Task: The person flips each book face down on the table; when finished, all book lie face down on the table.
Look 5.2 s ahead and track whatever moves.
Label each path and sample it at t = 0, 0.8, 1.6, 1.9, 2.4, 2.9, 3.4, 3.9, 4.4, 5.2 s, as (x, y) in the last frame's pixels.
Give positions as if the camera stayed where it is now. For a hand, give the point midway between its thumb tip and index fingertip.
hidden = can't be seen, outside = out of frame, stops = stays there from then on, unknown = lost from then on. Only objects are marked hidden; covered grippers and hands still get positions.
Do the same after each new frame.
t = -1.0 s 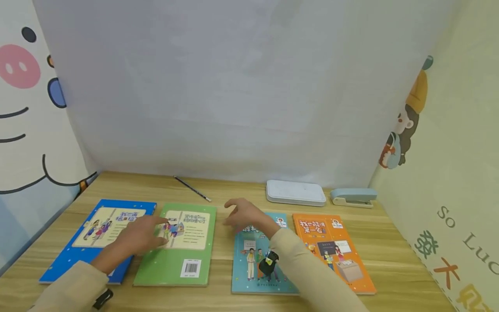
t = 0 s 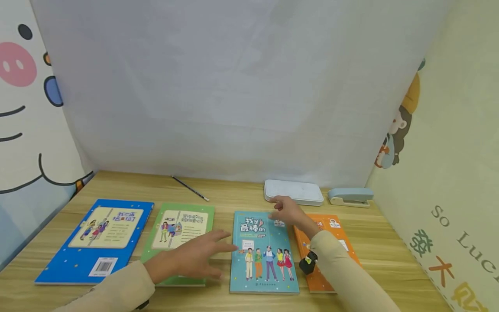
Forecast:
teal book: (263, 250) (263, 250) (264, 249) (264, 248) (264, 247) (265, 246) (264, 230) (255, 220) (251, 216) (258, 206)
left hand: (229, 255) (239, 272) (239, 272) unknown
right hand: (265, 206) (267, 211) (266, 209) (269, 208) (270, 208) (272, 205) (276, 192) (276, 186) (275, 186) (275, 181)

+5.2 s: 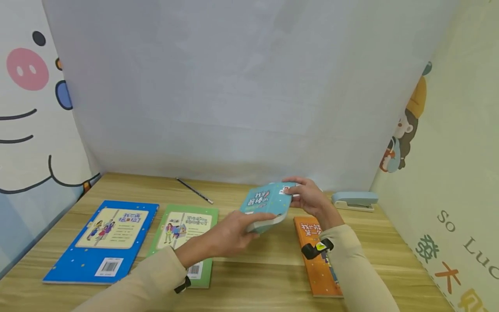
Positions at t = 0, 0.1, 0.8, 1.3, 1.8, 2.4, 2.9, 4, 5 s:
teal book: (261, 209) (261, 209) (254, 217) (249, 211) (248, 206) (246, 206) (246, 207) (250, 221) (248, 222)
left hand: (263, 223) (262, 222) (254, 215) (240, 200) (232, 191) (225, 189) (224, 190) (234, 187) (233, 197)
right hand: (279, 184) (278, 185) (275, 182) (277, 175) (272, 182) (268, 188) (265, 191) (269, 196) (269, 189)

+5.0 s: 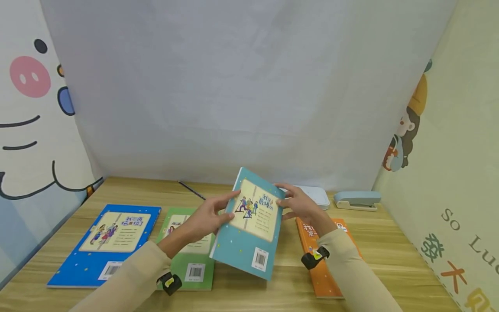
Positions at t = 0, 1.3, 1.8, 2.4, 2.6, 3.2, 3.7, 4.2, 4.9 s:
teal book: (249, 223) (252, 222) (258, 241) (259, 248) stops
left hand: (234, 198) (231, 203) (236, 226) (237, 233) (237, 235) (237, 238) (237, 238) (265, 237) (312, 269)
right hand: (270, 190) (270, 208) (275, 223) (275, 230) (274, 230) (274, 232) (280, 229) (320, 215) (327, 221)

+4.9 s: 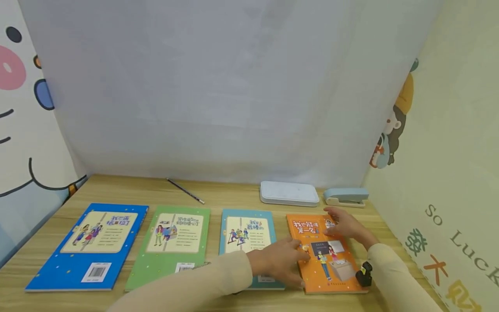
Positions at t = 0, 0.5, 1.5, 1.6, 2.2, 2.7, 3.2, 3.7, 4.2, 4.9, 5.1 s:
orange book: (325, 252) (325, 252) (329, 250) (329, 249) (325, 233) (319, 220) (314, 209) (312, 202) (315, 199) (316, 194) (315, 193)
left hand: (302, 266) (306, 271) (305, 271) (305, 271) (301, 253) (309, 235) (326, 233) (322, 220) (310, 213) (298, 198) (296, 195)
right hand: (316, 218) (317, 211) (330, 213) (331, 211) (332, 195) (337, 187) (337, 184) (337, 182) (335, 178) (332, 170) (332, 171)

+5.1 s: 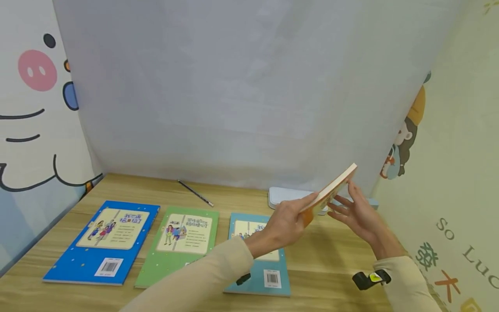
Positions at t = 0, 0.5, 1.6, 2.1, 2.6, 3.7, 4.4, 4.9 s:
orange book: (324, 199) (320, 203) (307, 214) (302, 221) (298, 224) (296, 211) (320, 233) (333, 251)
left hand: (305, 201) (299, 199) (285, 197) (290, 195) (285, 195) (278, 186) (293, 210) (303, 229)
right hand: (341, 179) (336, 182) (323, 201) (319, 203) (316, 202) (313, 218) (334, 231) (345, 244)

